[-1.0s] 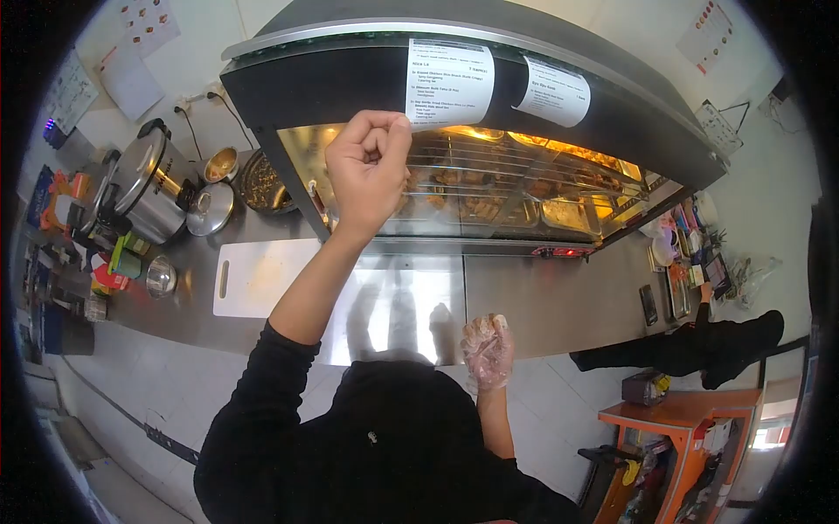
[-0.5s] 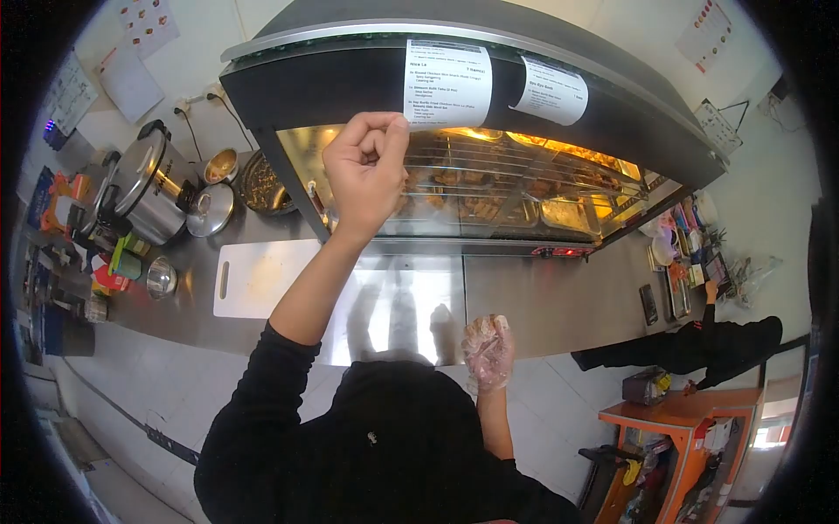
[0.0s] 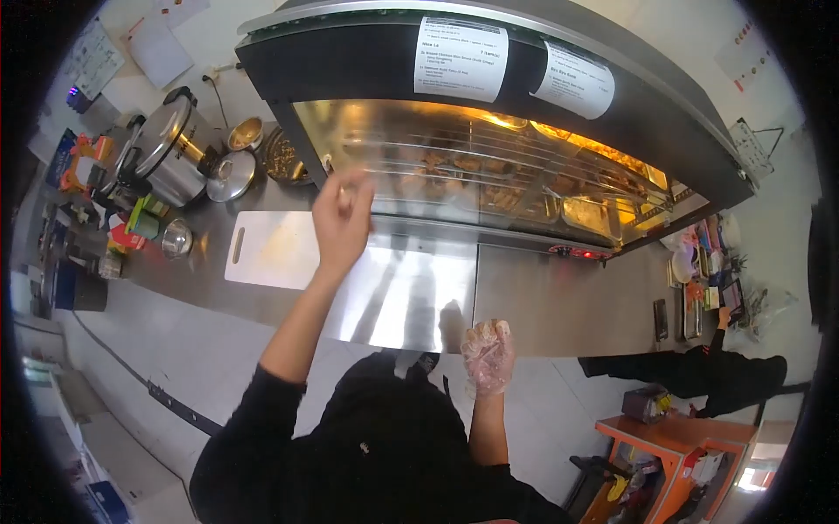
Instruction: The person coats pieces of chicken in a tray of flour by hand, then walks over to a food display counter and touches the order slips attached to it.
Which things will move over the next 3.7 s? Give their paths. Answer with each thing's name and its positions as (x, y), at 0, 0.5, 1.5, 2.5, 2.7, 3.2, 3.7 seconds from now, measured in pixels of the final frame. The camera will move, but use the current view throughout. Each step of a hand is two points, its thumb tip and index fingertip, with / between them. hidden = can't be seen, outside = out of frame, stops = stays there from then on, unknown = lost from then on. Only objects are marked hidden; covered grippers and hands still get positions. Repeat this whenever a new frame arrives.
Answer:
left hand: (367, 186)/(365, 178) (303, 455)/(302, 459) (231, 490)/(237, 495) (98, 402)/(102, 404) (107, 403)/(112, 408) (106, 396)/(108, 399) (66, 354)/(68, 355)
right hand: (504, 321)/(496, 333) (454, 330)/(451, 340) (130, 382)/(130, 389) (75, 355)/(75, 358) (67, 349)/(67, 351) (58, 337)/(58, 338) (52, 321)/(52, 322)

